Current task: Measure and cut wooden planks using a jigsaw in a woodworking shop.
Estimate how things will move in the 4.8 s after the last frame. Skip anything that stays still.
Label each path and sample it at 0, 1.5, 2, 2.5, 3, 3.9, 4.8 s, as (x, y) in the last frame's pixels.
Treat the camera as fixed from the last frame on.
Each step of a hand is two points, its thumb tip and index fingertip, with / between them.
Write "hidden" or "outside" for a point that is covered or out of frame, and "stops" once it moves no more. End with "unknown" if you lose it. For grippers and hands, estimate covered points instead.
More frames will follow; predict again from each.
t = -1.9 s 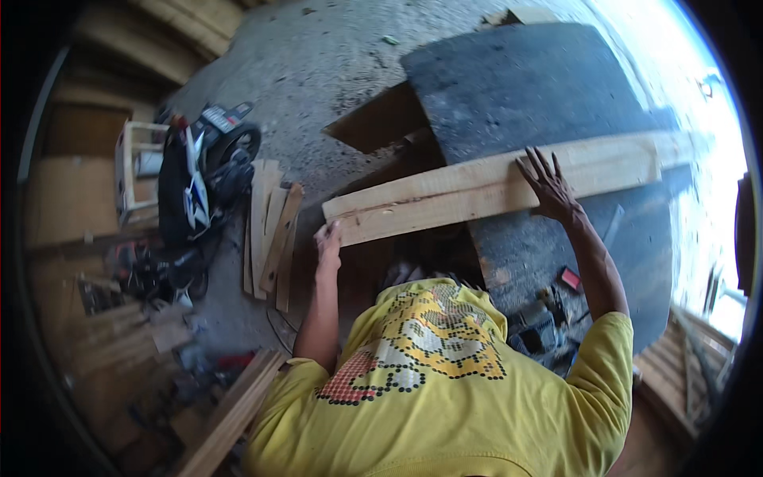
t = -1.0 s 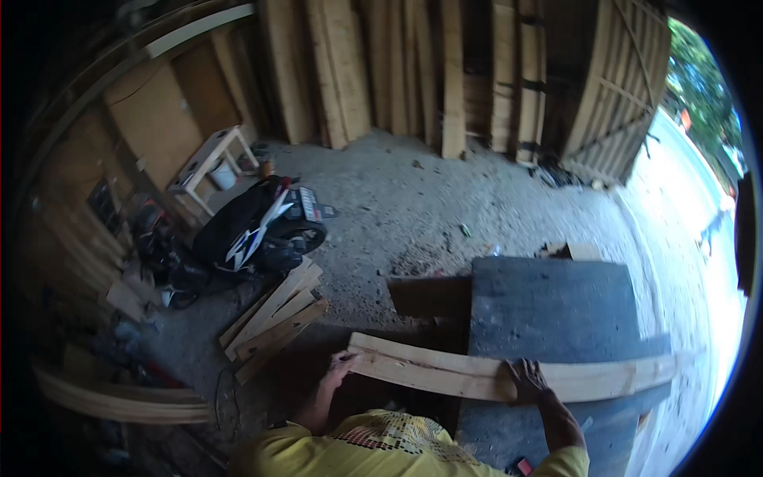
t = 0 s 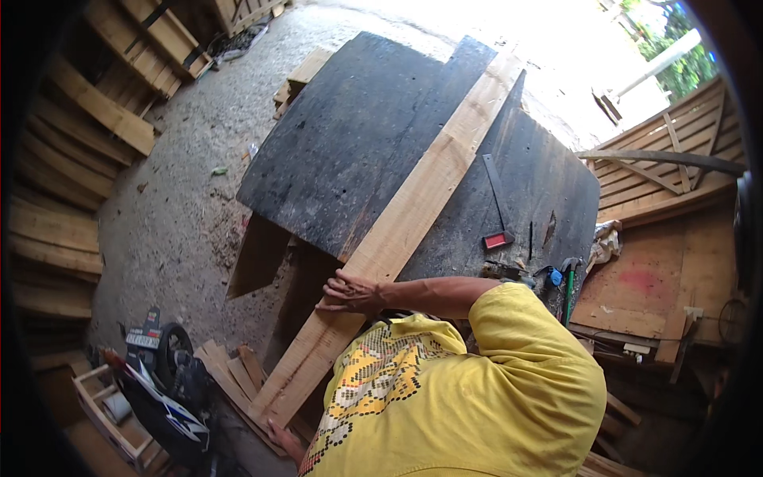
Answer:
wooden plank with reddish streak: (370, 265) (402, 207) (400, 202) (403, 208) (382, 216) (350, 157) (350, 157)
wide pale wooden plank: (475, 117) (475, 117) (475, 117) (475, 117) (475, 117) (416, 193) (463, 141)
dark pencil: hidden (477, 146) (445, 148) (545, 229) (539, 243) (526, 255) (526, 255)
blue tape measure: (554, 277) (554, 277) (554, 277) (554, 277) (554, 277) (554, 277) (456, 276)
left hand: (268, 416)/(266, 417) (437, 202)/(425, 155) (437, 204)/(426, 156) (439, 215)/(417, 163) (364, 308)/(348, 259) (341, 267)/(326, 276) (485, 296)/(479, 244)
right hand: (368, 318)/(318, 307) (500, 149)/(497, 145) (466, 148)/(468, 148) (556, 236)/(556, 226) (540, 263)/(551, 246) (493, 317)/(504, 302) (482, 273)/(475, 258)

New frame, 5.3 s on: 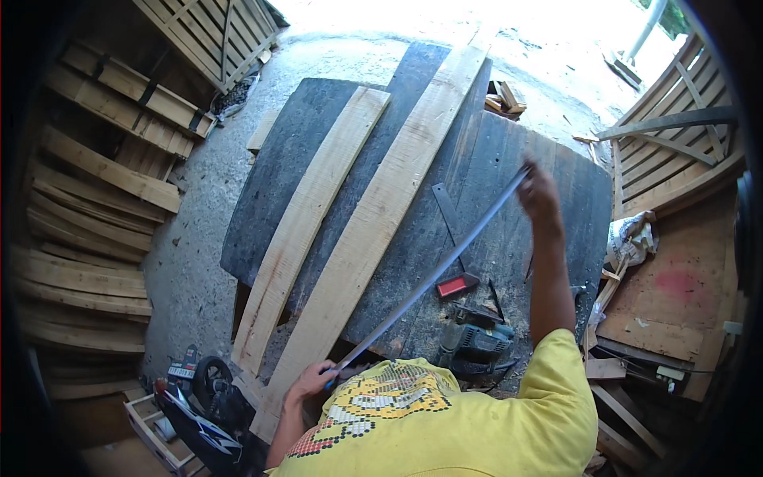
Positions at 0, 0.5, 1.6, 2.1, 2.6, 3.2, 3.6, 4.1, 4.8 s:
wide pale wooden plank: (367, 233) (367, 233) (367, 233) (367, 233) (367, 233) (367, 233) (367, 233) (361, 251) (340, 335)
blue tape measure: (330, 378) (401, 221) (395, 216) (381, 233) (429, 215) (474, 274) (508, 287) stops
teal electric jigsaw: (477, 341) (477, 341) (477, 341) (477, 341) (477, 341) (477, 341) (477, 341) (475, 340) (448, 365)
left hand: (340, 371)/(342, 371) (401, 207)/(406, 218) (405, 190)/(404, 203) (385, 220)/(384, 233) (432, 202)/(432, 212) (478, 264)/(476, 268) (463, 253)/(445, 225) (314, 311)/(300, 318) (285, 407)/(283, 412)
right hand: (522, 159)/(514, 170) (432, 257)/(439, 244) (431, 278)/(437, 261) (429, 279)/(434, 262) (448, 259)/(452, 247) (489, 292)/(502, 280) (491, 326)/(506, 312) (454, 378)/(466, 352) (437, 389)/(446, 375)

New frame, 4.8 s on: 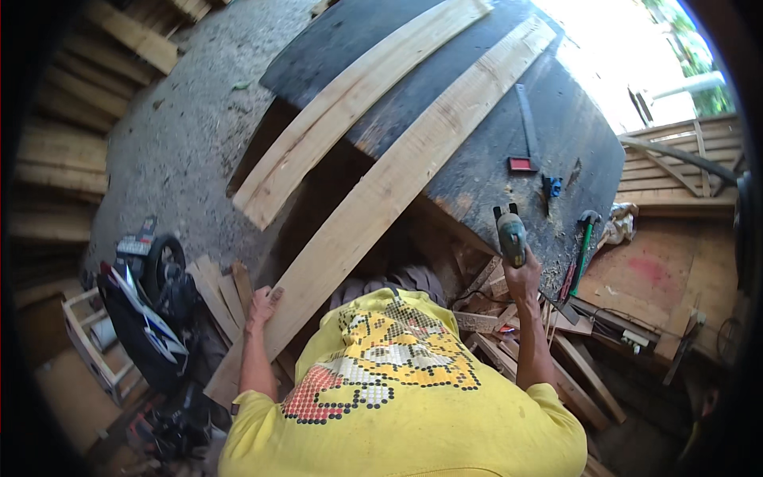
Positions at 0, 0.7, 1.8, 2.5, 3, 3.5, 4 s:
wide pale wooden plank: (381, 193) (371, 218) (383, 214) (382, 217) stops
teal electric jigsaw: (511, 236) (457, 259) (423, 243) (420, 238) (415, 232) (413, 228) (409, 225)
left hand: (284, 283)/(272, 294) (305, 287)/(290, 291) (358, 254)/(340, 250) stops
right hand: (506, 256)/(515, 243) (463, 283)/(465, 264) (443, 270)/(440, 256) (437, 265)/(437, 253) (432, 258)/(433, 248) (429, 252)/(431, 244) (426, 248)/(427, 240)

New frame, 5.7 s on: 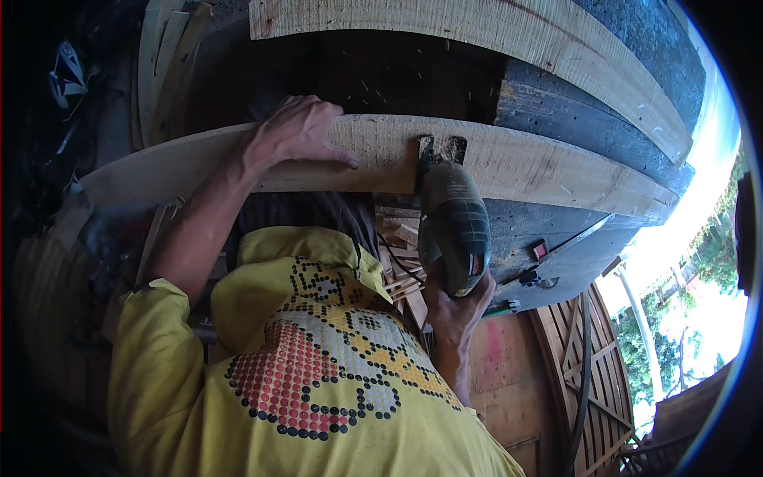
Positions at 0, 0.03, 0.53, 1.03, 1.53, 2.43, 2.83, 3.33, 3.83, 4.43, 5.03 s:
wooden plank with reddish streak: (507, 26) (507, 26) (507, 26) (507, 26) (507, 26) (507, 26) (507, 26) (507, 26) (507, 26) (507, 26) (565, 42)
wide pale wooden plank: (408, 153) (408, 152) (406, 157) (406, 162) (407, 165) (585, 185) (585, 185) (585, 185) (585, 185) (581, 177) (530, 175)
pale wooden plank offcut: hidden hidden hidden hidden hidden (304, 149) (317, 249) (606, 358) outside outside outside
teal electric jigsaw: (454, 227) (454, 226) (458, 217) (462, 210) (466, 202) (511, 294) (491, 284) (482, 284) stops
left hand: (350, 168)/(321, 126) (350, 168)/(321, 126) (351, 166)/(322, 126) (350, 165)/(322, 128) (347, 164)/(323, 128) (345, 145)/(325, 101) (392, 178)/(365, 71) (684, 303)/(672, 169) outside unknown
right hand: (437, 267)/(450, 246) (437, 266)/(450, 246) (439, 260)/(451, 245) (439, 256)/(454, 238) (442, 248)/(459, 232) (477, 310)/(497, 304) (459, 282)/(476, 280) (344, 240)/(424, 183) (672, 62)/(634, 35) (457, 167)/(443, 175) (378, 177)/(365, 166)

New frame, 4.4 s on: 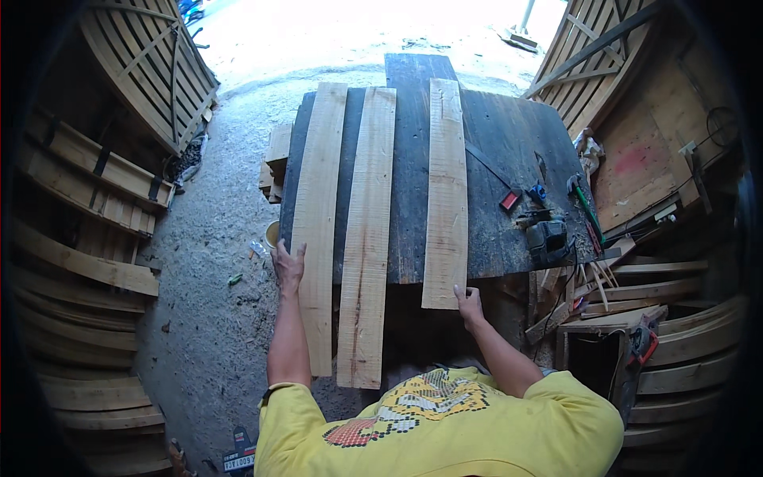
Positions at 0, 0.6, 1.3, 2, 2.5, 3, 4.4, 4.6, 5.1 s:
wooden plank with reddish streak: (367, 227) (366, 232) (417, 255) (403, 245) (399, 263) (404, 258) stops
wide pale wooden plank: (447, 188) (457, 232) (450, 251) (442, 244) (442, 257) (444, 247) stops
pale wooden plank offcut: (315, 221) (313, 244) stops
left hand: (305, 245)/(284, 243) (360, 354)/(330, 345) (421, 349)/(394, 332) (412, 330)/(383, 314) (398, 340)/(366, 326) (408, 441)/(411, 443) outside outside outside
right hand: (459, 287)/(468, 291) (467, 332)/(465, 338) (470, 335)/(471, 334) (462, 317)/(466, 318) (465, 315)/(466, 315) (506, 310)/(502, 309) (410, 459)/(410, 451) (422, 465)/(424, 457) (413, 464)/(417, 458)

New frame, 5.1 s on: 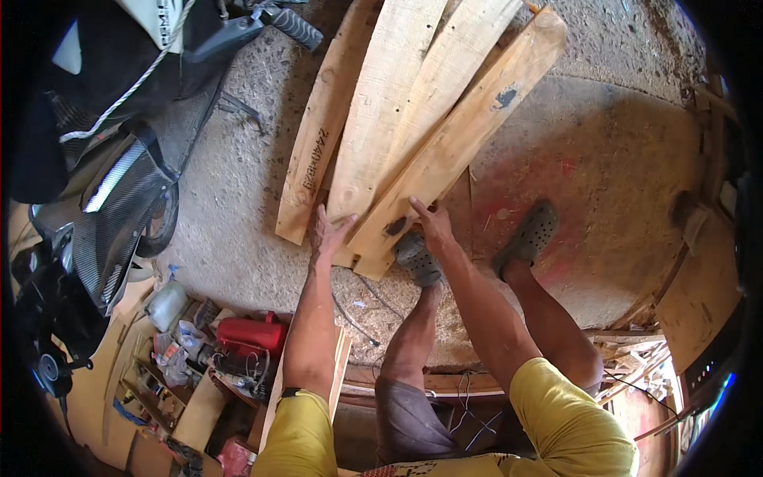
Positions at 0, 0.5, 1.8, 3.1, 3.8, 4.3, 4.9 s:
narrow plank with dark spots: (459, 137) (510, 165) (692, 389) (685, 383) stops
pale plank with red scribble: (379, 101) (430, 125) hidden hidden hidden hidden hidden
pale plank with nail holes: (444, 78) (462, 62) hidden hidden hidden hidden hidden
left hand: (358, 218)/(319, 205) (392, 232)/(353, 211) unknown
right hand: (414, 199)/(418, 198) (507, 226)/(496, 226) (683, 411)/(677, 411) unknown

